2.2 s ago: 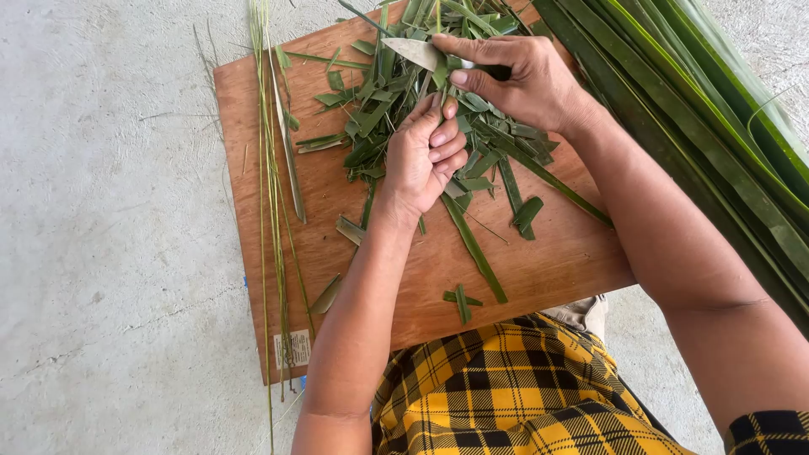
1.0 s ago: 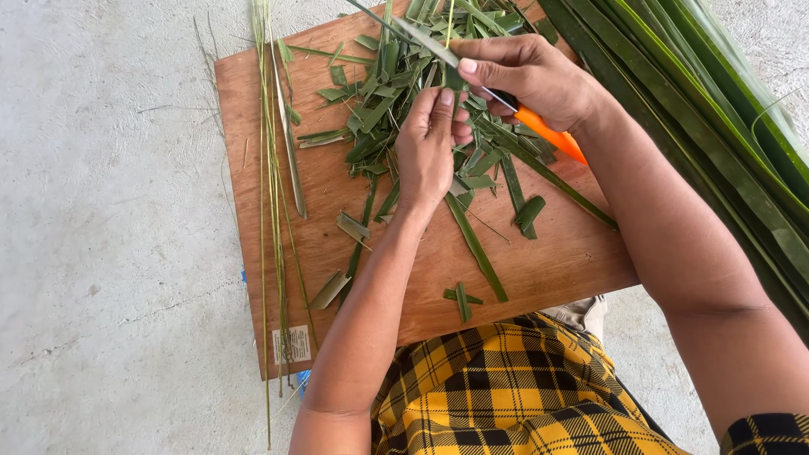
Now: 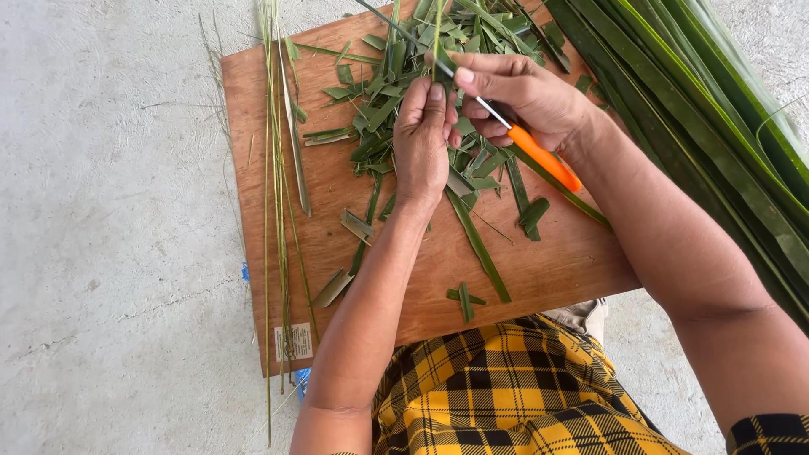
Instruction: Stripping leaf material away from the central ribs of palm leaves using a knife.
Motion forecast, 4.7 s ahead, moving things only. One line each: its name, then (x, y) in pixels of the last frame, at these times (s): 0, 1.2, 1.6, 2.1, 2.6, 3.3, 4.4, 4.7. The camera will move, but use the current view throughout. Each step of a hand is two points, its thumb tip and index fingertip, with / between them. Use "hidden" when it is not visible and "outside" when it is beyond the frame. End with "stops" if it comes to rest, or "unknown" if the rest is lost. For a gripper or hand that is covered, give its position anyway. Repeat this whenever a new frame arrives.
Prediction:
knife with orange handle: (494, 114) (483, 81) (520, 34) (503, 101) (509, 96) (510, 72) (536, 64) (524, 62)
thin palm leaf rib: (437, 28) (440, 9) (470, 52) (450, 14) (366, 34) (227, 90) (224, 193) (221, 177)
left hand: (436, 87)/(457, 95) (430, 89)/(441, 100) (450, 95)/(464, 114) (452, 96)/(470, 95) (457, 93)/(454, 89) (465, 94)/(458, 81) (390, 69)/(393, 68) (405, 78)/(406, 79)
right hand: (463, 75)/(436, 70) (460, 91)/(447, 47) (490, 56)/outside (476, 81)/(450, 55) (481, 53)/(451, 32) (473, 81)/(478, 79) (508, 18)/(522, 56) (491, 17)/(506, 40)

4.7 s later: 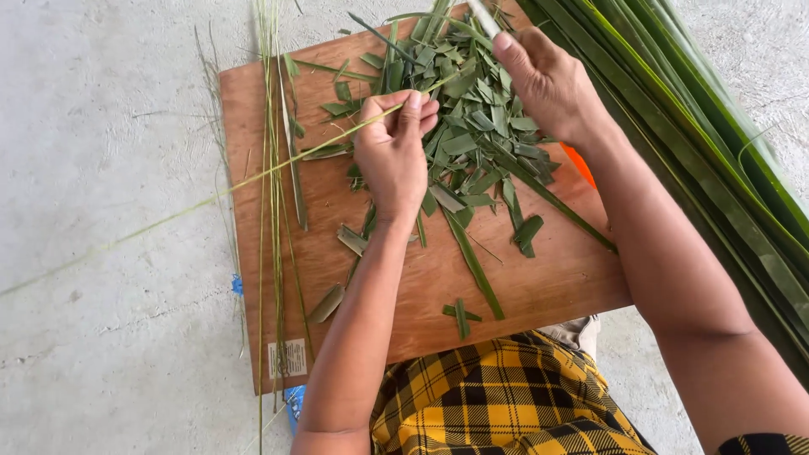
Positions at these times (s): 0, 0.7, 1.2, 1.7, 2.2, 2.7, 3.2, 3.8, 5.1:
knife with orange handle: (528, 83) (545, 97) (533, 111) (571, 121) (576, 83) (570, 83) (590, 70) (649, 135) (654, 142)
thin palm leaf rib: (227, 191) (243, 178) (251, 146) (294, 49) (323, 112) (308, 118) (301, 192) stops
left hand: (413, 97)/(414, 97) (422, 96)/(424, 98) (379, 89)/(388, 93) (368, 117)/(364, 107) (322, 269)/(310, 268) (340, 257)/(320, 264) (479, 162)/(456, 140) (460, 149)/(459, 135) (459, 153)/(459, 140)
right hand: (498, 41)/(510, 62) (499, 60)/(487, 64) (491, 127)/(506, 136) (507, 100)/(526, 49) (527, 62)/(542, 63) (531, 39)/(520, 37) (551, 18)/(546, 34) (621, 118)/(626, 107) (621, 134)/(628, 127)

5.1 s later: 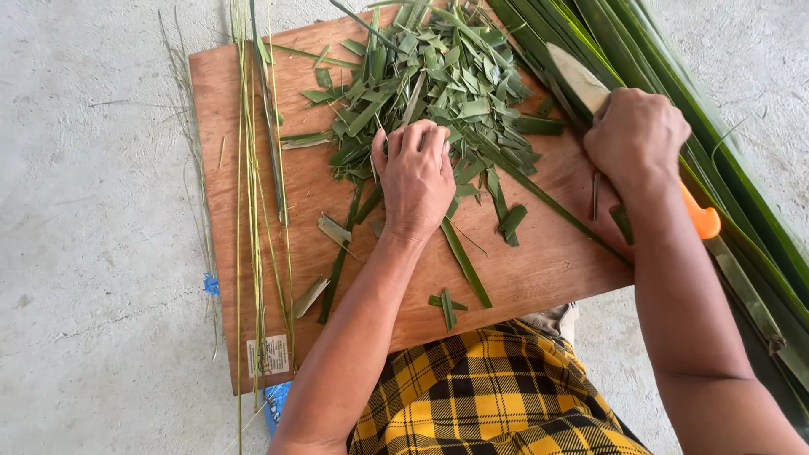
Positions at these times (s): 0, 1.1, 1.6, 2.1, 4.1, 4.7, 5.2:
knife with orange handle: (633, 139) (694, 82) (672, 54) (652, 29) (571, 55) (675, 21) (632, 48)
long green palm leaf: hidden (670, 133) (646, 123) (625, 114) (534, 117) (499, 135) (491, 154)
long green palm leaf: hidden hidden hidden hidden (568, 149) (643, 144) (634, 167)
left hand: (445, 148)/(445, 134) (446, 149)/(445, 135) (461, 142)/(452, 135) (475, 146)/(471, 138) outside (329, 111)/(335, 113) (339, 69)/(346, 76)
right hand: (602, 130)/(608, 124) (665, 58)/(679, 63) unknown

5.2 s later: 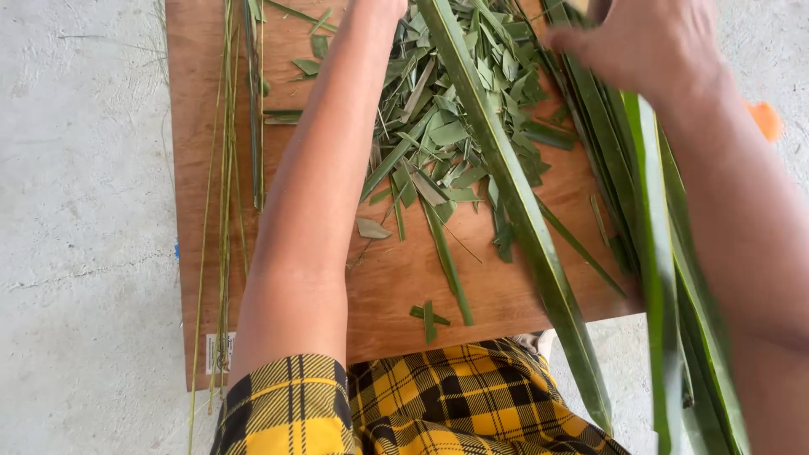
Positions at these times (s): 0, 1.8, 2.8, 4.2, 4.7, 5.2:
knife with orange handle: (670, 57) (596, 218) (672, 285) hidden (515, 101) (498, 129)
long green palm leaf: (497, 152) (554, 108) (412, 67) (493, 49) (446, 26) (445, 53)
long green palm leaf: (650, 190) (600, 119) (618, 150) hidden (691, 159) (691, 159)
left hand: (342, 34)/(349, 43) outside/(496, 9) (428, 12)/(441, 18) (465, 129)/(473, 138) (433, 105)/(429, 72) (436, 93)/(445, 80)
right hand: (557, 31)/(599, 7) (548, 203)/(555, 210) (638, 289)/(651, 260) unknown

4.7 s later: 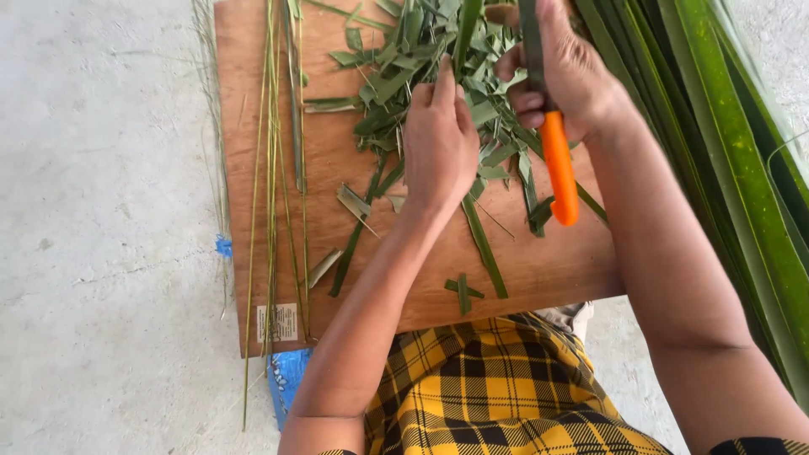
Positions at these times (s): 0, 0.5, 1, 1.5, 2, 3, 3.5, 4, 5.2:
knife with orange handle: (544, 91) (526, 121) (521, 125) (514, 126) (565, 101) (509, 147) (517, 125) (514, 131) (533, 121)
long green palm leaf: (469, 19) (468, 47) (462, 43) (456, 49) (491, 46) (442, 47) (463, 33) (474, 38) (495, 35)
left hand: (457, 101)/(451, 67) (460, 88)/(468, 75) (453, 77)/(471, 80) (445, 80)/(460, 92) (470, 95)/(481, 108) (455, 88)/(463, 89) (457, 82)/(476, 102) (459, 82)/(471, 110) (470, 80)/(477, 99)
right hand: outside/(496, 18) (514, 49)/(488, 103) (488, 72)/(461, 63) (482, 81)/(456, 44) (550, 38)/(528, 82) (481, 81)/(480, 47) (505, 70)/(459, 63) (500, 81)/(455, 59) (511, 67)/(482, 68)

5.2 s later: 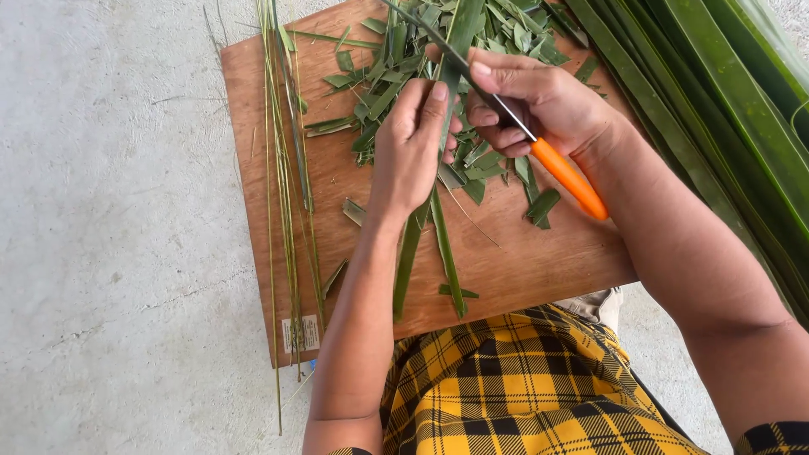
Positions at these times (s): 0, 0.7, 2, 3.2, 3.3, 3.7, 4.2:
knife with orange handle: (512, 116) (519, 114) (507, 123) (538, 95) (531, 99) (503, 125) (539, 94)
long green palm leaf: (461, 38) (459, 38) (442, 64) (467, 83) (461, 88) (440, 107) (448, 98)
left hand: (443, 86)/(457, 101) (436, 93)/(451, 120) (433, 81)/(456, 90) (453, 112)/(463, 131) (457, 110)/(467, 126) (435, 91)/(453, 107) (439, 106)/(449, 120)
right hand: (480, 67)/(455, 72) (488, 70)/(451, 77) (475, 83)/(442, 83) (513, 43)/(456, 28) (504, 49)/(455, 29) (467, 89)/(426, 66) (510, 37)/(497, 60)

